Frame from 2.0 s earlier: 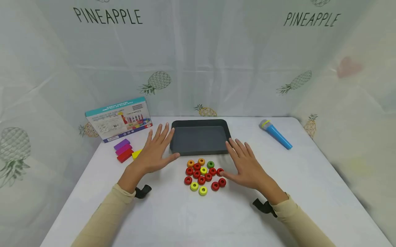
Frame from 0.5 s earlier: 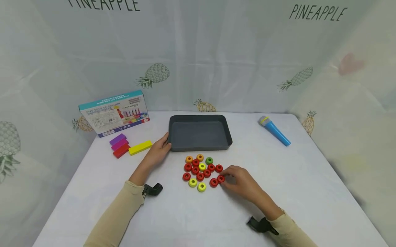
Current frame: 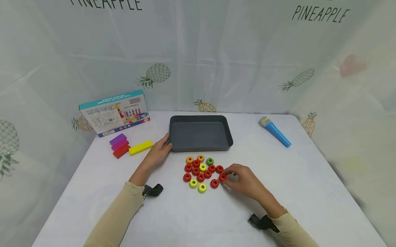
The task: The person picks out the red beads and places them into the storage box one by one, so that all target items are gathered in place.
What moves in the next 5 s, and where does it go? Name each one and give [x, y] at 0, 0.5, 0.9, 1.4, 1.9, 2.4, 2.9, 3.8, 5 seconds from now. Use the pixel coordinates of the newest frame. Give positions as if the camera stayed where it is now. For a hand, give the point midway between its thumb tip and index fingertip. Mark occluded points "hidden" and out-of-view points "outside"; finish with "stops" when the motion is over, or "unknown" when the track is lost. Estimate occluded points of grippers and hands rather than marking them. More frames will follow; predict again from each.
red bead: [223, 178] [222, 164] [223, 155] [222, 147] [220, 141] [215, 142] stops
right hand: [223, 181] [224, 168] [225, 158] [223, 149] [221, 143] [217, 144] [217, 145] [218, 145] [224, 157]

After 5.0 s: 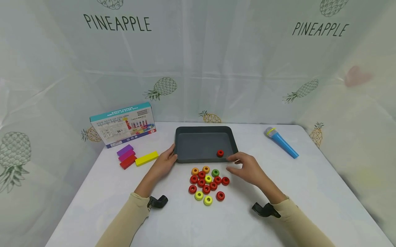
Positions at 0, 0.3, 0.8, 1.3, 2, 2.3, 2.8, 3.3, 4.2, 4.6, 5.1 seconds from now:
red bead: [225, 181] [225, 181] [225, 181] [226, 181] [226, 175] [224, 171] [221, 167] [220, 153] [217, 143] stops
right hand: [229, 166] [230, 176] [226, 183] [226, 184] [226, 178] [225, 174] [222, 170] [221, 155] [218, 144] stops

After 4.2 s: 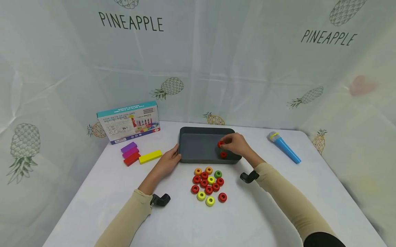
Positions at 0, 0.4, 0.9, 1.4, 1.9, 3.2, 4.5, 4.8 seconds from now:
right hand: [222, 145] [222, 147] [223, 148] [223, 147] [224, 148] [225, 176] [222, 184] [223, 183]

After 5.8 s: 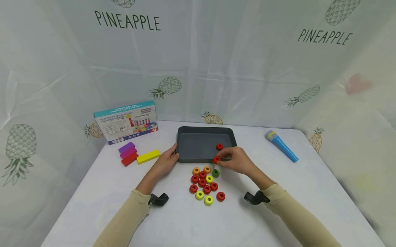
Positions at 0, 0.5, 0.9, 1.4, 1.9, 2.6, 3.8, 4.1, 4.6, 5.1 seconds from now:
red bead: [217, 160] [215, 153] stops
right hand: [219, 163] [217, 156] [215, 154] [213, 154] [214, 155] [215, 153] [222, 185] [221, 195] [221, 201] [221, 197]

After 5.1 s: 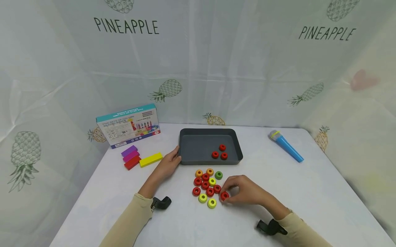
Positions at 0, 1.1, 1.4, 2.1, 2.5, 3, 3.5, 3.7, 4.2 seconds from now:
red bead: [225, 196] [221, 157] [218, 152] [215, 147] stops
right hand: [224, 200] [220, 160] [218, 155] [214, 148] stops

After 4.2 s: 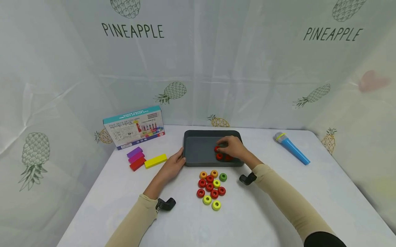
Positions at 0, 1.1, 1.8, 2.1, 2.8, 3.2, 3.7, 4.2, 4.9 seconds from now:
red bead: [222, 191] [222, 191] [222, 191] [222, 191] [222, 191] [222, 191] [224, 189] [222, 183] [221, 167]
right hand: [218, 148] [223, 161] [225, 181] [225, 188] [223, 195] [223, 195] [225, 193] [223, 187] [223, 169]

